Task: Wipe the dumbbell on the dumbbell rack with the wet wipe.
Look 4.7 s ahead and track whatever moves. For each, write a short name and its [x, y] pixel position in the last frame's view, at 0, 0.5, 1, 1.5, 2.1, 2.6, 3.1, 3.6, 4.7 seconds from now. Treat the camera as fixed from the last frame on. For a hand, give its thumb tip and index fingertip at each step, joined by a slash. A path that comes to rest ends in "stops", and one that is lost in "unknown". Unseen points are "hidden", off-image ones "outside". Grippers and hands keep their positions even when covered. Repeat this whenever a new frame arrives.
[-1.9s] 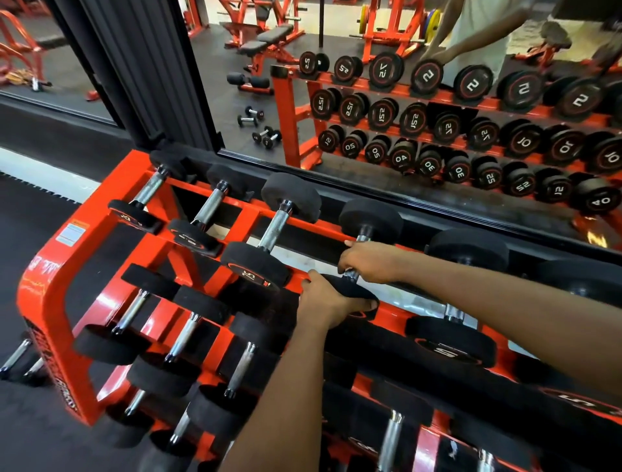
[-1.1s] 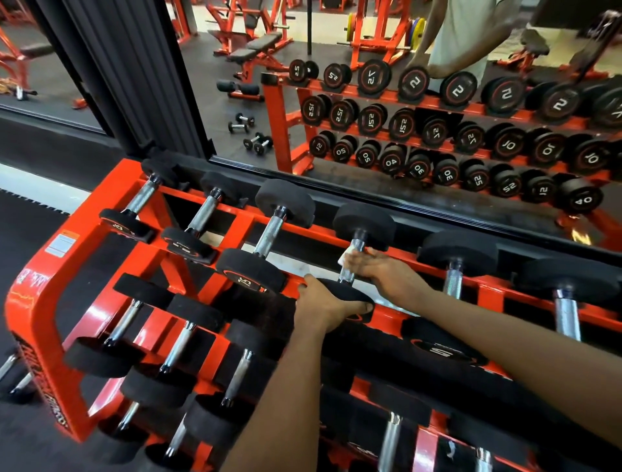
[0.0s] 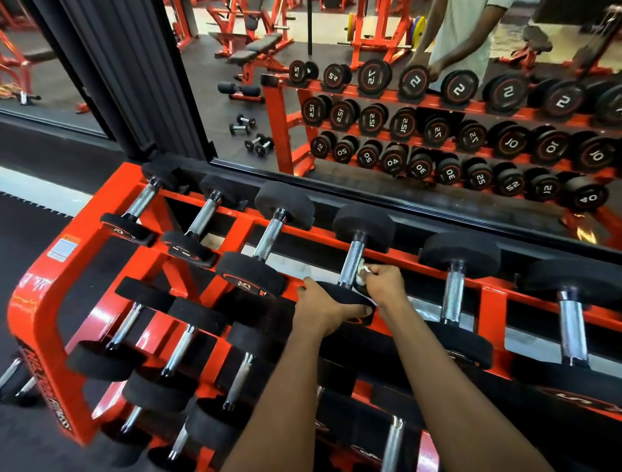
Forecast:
white wet wipe: [362, 272] [364, 277] [346, 259] [342, 264] [362, 238] [359, 238] [357, 239] [373, 244] [347, 245]
right hand: [360, 273]/[354, 275] [363, 285]/[352, 282] [363, 268]/[351, 264] [362, 280]/[345, 272] [368, 256]/[357, 241] [346, 246]/[345, 250] [367, 252]/[355, 241] [371, 246]/[364, 243] [366, 249]/[361, 244]

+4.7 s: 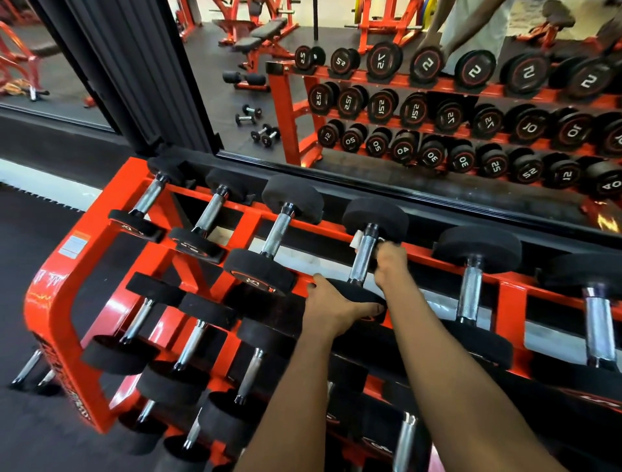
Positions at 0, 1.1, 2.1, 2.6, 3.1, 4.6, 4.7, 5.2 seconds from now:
white wet wipe: [358, 239] [403, 285] [558, 342] [495, 315] [485, 316] hidden [474, 286] [497, 328]
left hand: [382, 308]/[328, 280] [393, 316]/[326, 281] [534, 373]/[425, 308] [512, 356]/[427, 324] [539, 371]/[438, 321] [523, 364]/[432, 320] [529, 368]/[433, 321] [526, 366]/[428, 318]
right hand: [378, 244]/[373, 238] [419, 285]/[406, 280] [567, 343]/[566, 339] [496, 320]/[487, 318] [483, 323]/[482, 331] [481, 314]/[455, 319] [489, 316]/[458, 318] [507, 326]/[473, 324]

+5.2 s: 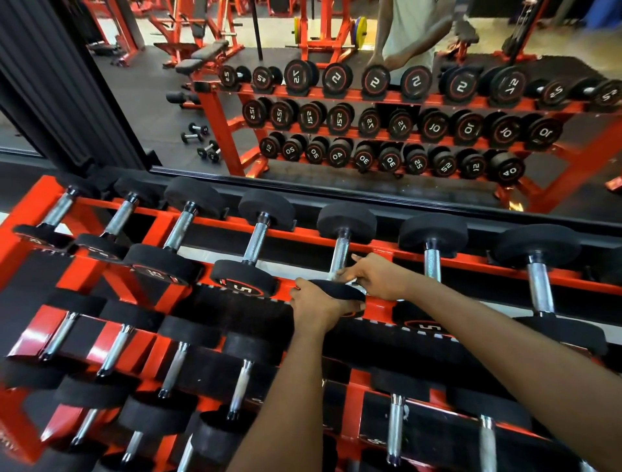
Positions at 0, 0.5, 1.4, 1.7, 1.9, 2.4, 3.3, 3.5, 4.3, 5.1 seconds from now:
white wet wipe: [351, 281] [356, 278] [352, 279] [349, 269] [350, 261] [347, 252] [331, 252] [336, 241] stops
right hand: [358, 279]/[333, 282] [362, 273]/[360, 272] [358, 288]/[344, 285] [352, 278]/[339, 269] [351, 268]/[344, 256] [353, 261]/[343, 247] [345, 269]/[327, 267] [348, 255]/[330, 250] [343, 255]/[333, 262] [353, 258]/[333, 248]

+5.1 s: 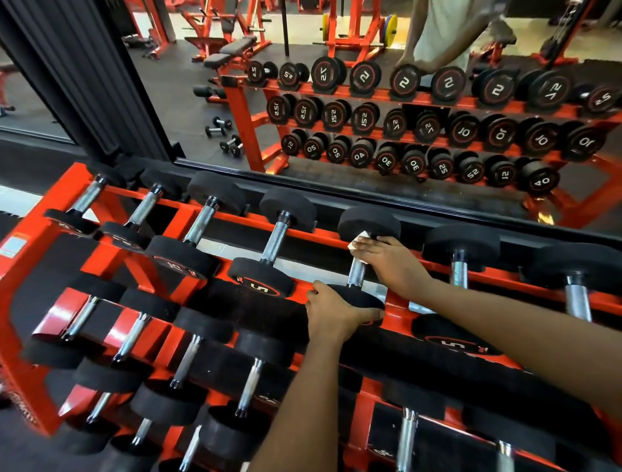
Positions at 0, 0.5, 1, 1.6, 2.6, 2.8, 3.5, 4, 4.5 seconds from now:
white wet wipe: [359, 241] [358, 239] [372, 252] [377, 250] [350, 264] [351, 264] [373, 273] [370, 243] [348, 263]
right hand: [375, 265]/[354, 253] [365, 260]/[352, 251] [372, 261]/[369, 249] [376, 250]/[370, 247] [371, 269]/[354, 266] [371, 269]/[355, 266] [373, 272]/[368, 270] [374, 256]/[365, 243] [363, 273]/[345, 271]

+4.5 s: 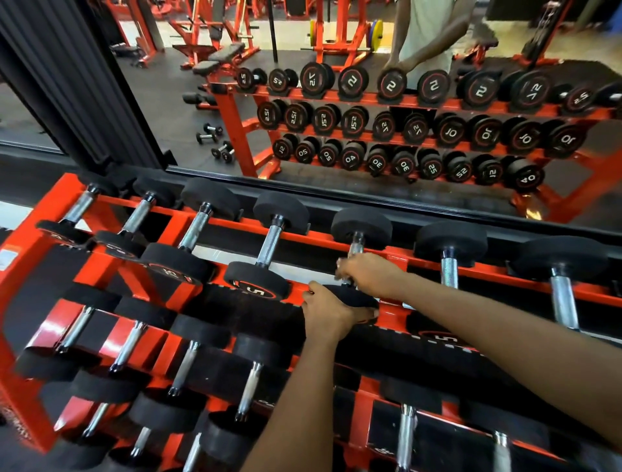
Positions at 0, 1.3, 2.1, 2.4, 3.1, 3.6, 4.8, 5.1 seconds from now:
white wet wipe: [341, 263] [425, 287] [504, 309] [463, 277] [446, 286] [440, 258] [460, 265] [457, 264]
left hand: [380, 313]/[322, 288] [380, 310]/[315, 288] [509, 338]/[421, 313] [519, 339]/[429, 314] [516, 338]/[431, 314] [514, 337]/[425, 313] [506, 341]/[421, 309] [506, 341]/[422, 309]
right hand: [356, 272]/[338, 271] [440, 279]/[425, 276] [503, 305]/[501, 298] [472, 280]/[456, 275] [459, 289]/[437, 293] [457, 279]/[436, 275] [460, 272]/[452, 263] [457, 268]/[449, 259]

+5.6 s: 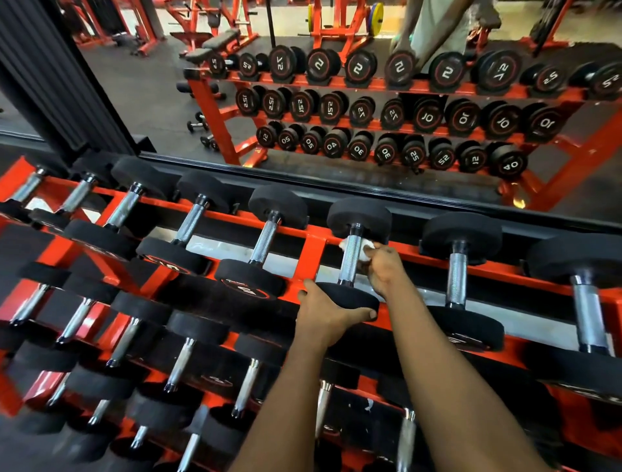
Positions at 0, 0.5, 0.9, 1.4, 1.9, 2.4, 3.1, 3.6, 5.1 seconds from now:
white wet wipe: [362, 249] [365, 255] [361, 277] [372, 277] [384, 277] [398, 277] hidden hidden [463, 264]
left hand: [377, 314]/[318, 284] [378, 315]/[319, 286] [377, 315]/[317, 286] [378, 315]/[321, 288] [376, 314]/[315, 283] [380, 312]/[307, 282] [530, 339]/[435, 313] [513, 338]/[431, 308] [513, 342]/[433, 308]
right hand: [363, 254]/[353, 248] [363, 255]/[353, 257] [360, 286]/[348, 276] [352, 257]/[347, 265] [348, 263]/[337, 272] [418, 277]/[391, 275] [472, 302]/[443, 301] [469, 283]/[437, 286] [475, 288]/[454, 256]

